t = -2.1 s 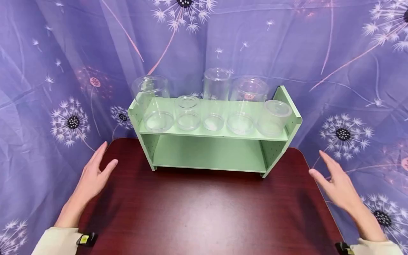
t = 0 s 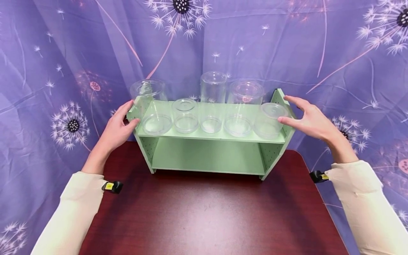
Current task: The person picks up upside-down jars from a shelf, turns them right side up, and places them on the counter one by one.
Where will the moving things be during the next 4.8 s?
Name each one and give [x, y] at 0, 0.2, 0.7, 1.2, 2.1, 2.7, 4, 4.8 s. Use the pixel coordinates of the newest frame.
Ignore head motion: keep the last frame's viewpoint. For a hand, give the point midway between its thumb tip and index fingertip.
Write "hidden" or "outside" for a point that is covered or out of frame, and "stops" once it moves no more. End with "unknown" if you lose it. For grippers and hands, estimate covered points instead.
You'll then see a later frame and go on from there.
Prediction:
small frosted plastic jar: [270, 120] [270, 120] [270, 120] [270, 121] [274, 118] [288, 114] [322, 152] [307, 185]
right hand: [284, 107] [281, 108] [277, 112] [276, 113] [280, 110] [296, 108] [334, 148] [319, 181]

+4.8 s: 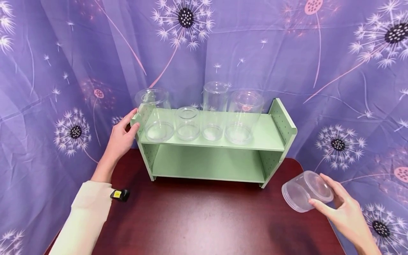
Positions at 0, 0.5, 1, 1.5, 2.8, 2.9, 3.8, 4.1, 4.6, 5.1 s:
small frosted plastic jar: [307, 191] [294, 195] [275, 201] [263, 203] [249, 204] [248, 204] [235, 204] [230, 204] [226, 205] [224, 204]
left hand: [140, 114] [139, 115] [139, 115] [138, 120] [164, 172] [169, 176] [201, 196] [209, 201] [217, 205] [218, 206]
right hand: [318, 187] [304, 192] [284, 197] [272, 200] [258, 201] [257, 201] [242, 201] [238, 200] [236, 201] [234, 201]

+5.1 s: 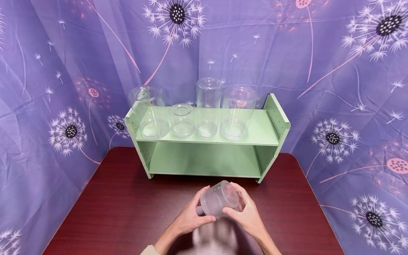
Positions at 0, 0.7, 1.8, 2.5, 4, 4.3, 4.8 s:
small frosted plastic jar: [219, 200] [212, 199] [182, 193] [169, 192] [148, 185] [142, 187] [141, 192]
left hand: [214, 202] [207, 199] [176, 190] [162, 190] [144, 183] [140, 182] [140, 187]
right hand: [229, 196] [233, 191] [287, 149] [291, 124] [287, 123] stops

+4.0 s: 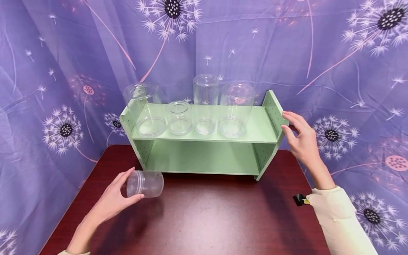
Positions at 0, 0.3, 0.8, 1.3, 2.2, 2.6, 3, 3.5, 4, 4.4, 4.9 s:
small frosted plastic jar: [145, 184] [138, 186] [138, 192] [140, 194] stops
left hand: [141, 181] [137, 181] [138, 186] [140, 190] [143, 191] [143, 192] [144, 192] [143, 191] [142, 187] [130, 168] [112, 131]

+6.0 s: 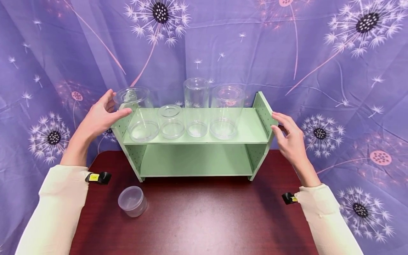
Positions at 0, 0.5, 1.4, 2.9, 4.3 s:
large wide clear plastic jar: [137, 115] [137, 115] [138, 115] [127, 123] [130, 155]
left hand: [122, 98] [129, 96] [131, 96] [117, 103] [122, 140]

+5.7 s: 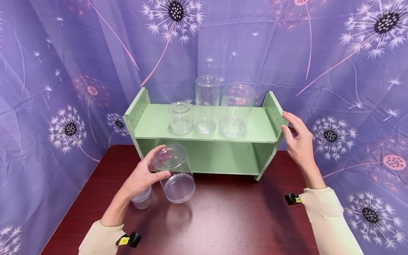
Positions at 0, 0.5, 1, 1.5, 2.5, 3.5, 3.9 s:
large wide clear plastic jar: [174, 173] [184, 177] [191, 180] [197, 181] [209, 183] [215, 183] [217, 185]
left hand: [169, 159] [180, 164] [186, 167] [190, 168] [196, 169] [199, 170] [200, 172]
right hand: [285, 120] [285, 121] [296, 135] [283, 161] [245, 192] [232, 196] [230, 198]

